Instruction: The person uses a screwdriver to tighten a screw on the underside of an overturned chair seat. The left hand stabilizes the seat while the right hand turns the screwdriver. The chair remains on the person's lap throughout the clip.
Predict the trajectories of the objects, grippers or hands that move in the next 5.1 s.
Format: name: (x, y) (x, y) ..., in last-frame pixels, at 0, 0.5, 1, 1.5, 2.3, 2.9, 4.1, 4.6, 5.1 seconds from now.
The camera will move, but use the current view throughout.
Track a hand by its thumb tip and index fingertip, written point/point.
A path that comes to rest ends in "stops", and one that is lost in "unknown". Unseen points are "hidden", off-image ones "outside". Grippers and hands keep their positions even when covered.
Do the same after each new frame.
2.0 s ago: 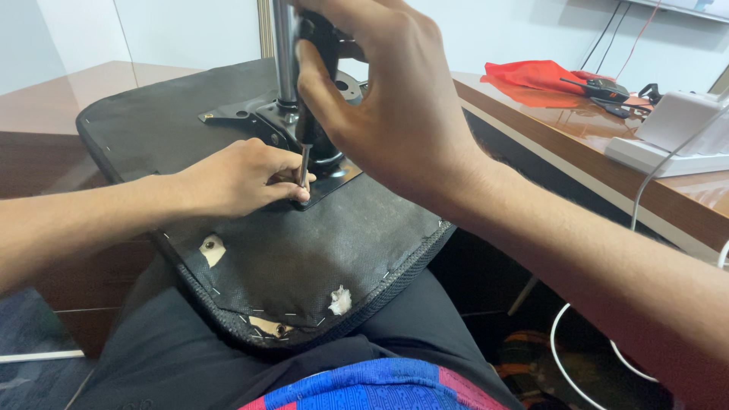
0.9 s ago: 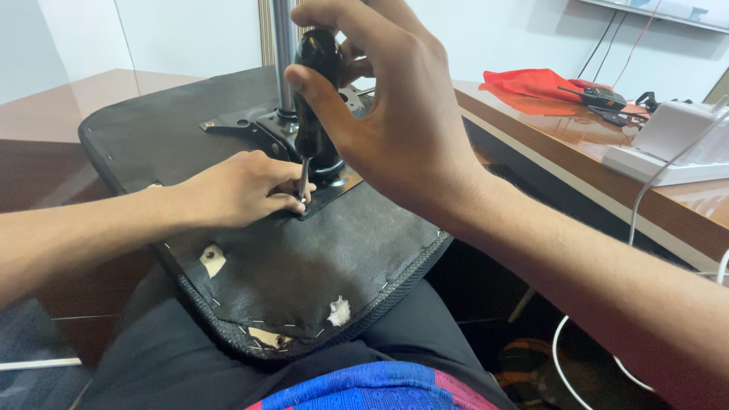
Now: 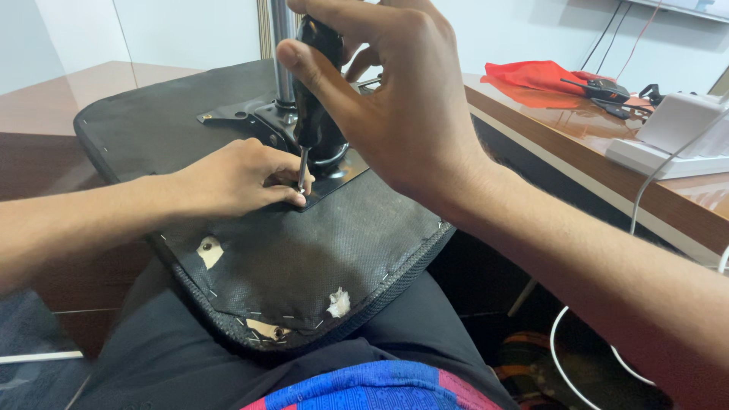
left hand: (300, 198)/(313, 189) (300, 196)/(315, 186) (304, 198)/(307, 192) (300, 202)/(320, 192) (302, 190)/(299, 189) (302, 199)/(315, 190) (297, 199)/(317, 192) (301, 196)/(302, 193) (301, 201)/(312, 191)
right hand: (292, 51)/outside (290, 53)/(292, 0) (316, 50)/(310, 6) (321, 43)/(309, 30) (338, 55)/(320, 31) (300, 41)/(292, 9) (292, 59)/(297, 10) (311, 59)/(309, 20) (307, 53)/(311, 50)

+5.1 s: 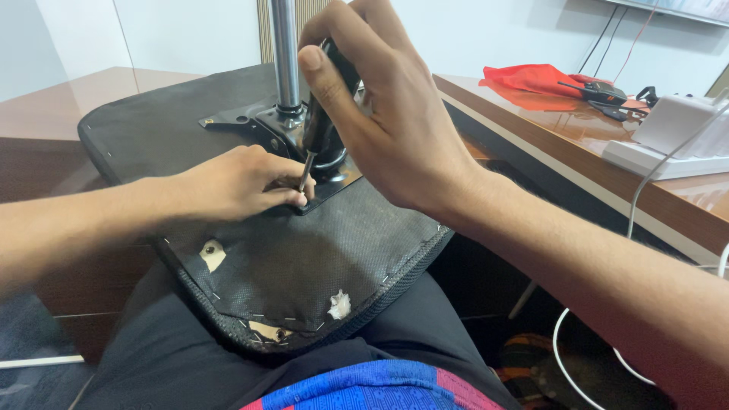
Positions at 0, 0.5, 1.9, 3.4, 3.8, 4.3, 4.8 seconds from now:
black-handled screwdriver: (318, 117) (317, 112) (312, 116) (327, 101) (327, 102) (327, 105) (334, 117)
left hand: (302, 203)/(313, 193) (304, 197)/(315, 189) (303, 206)/(314, 196) (302, 193)/(312, 190) (302, 202)/(296, 195) (308, 201)/(295, 190) (306, 204)/(305, 193)
right hand: (309, 58)/(313, 55) (305, 77)/(320, 17) (295, 75)/(303, 39) (307, 58)/(330, 26) (313, 58)/(331, 23) (313, 61)/(327, 20) (306, 96)/(323, 48)

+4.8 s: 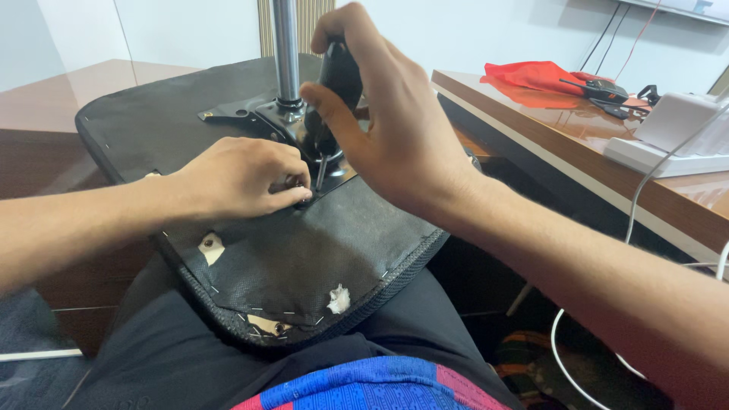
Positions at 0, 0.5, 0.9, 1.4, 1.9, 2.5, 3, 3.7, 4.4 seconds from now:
black-handled screwdriver: (334, 114) (329, 124) (331, 131) (340, 126) stops
left hand: (306, 202)/(304, 191) (300, 200)/(302, 190) (304, 203)/(295, 190) (311, 200)/(294, 191) (307, 205)/(295, 193) (309, 192)/(287, 194) stops
right hand: (306, 93)/(323, 44) (304, 98)/(326, 56) (306, 102)/(328, 66) (319, 99)/(344, 57) (320, 99)/(348, 58) (322, 99)/(351, 62) (325, 97)/(349, 58) (327, 99)/(352, 59) (328, 96)/(356, 58)

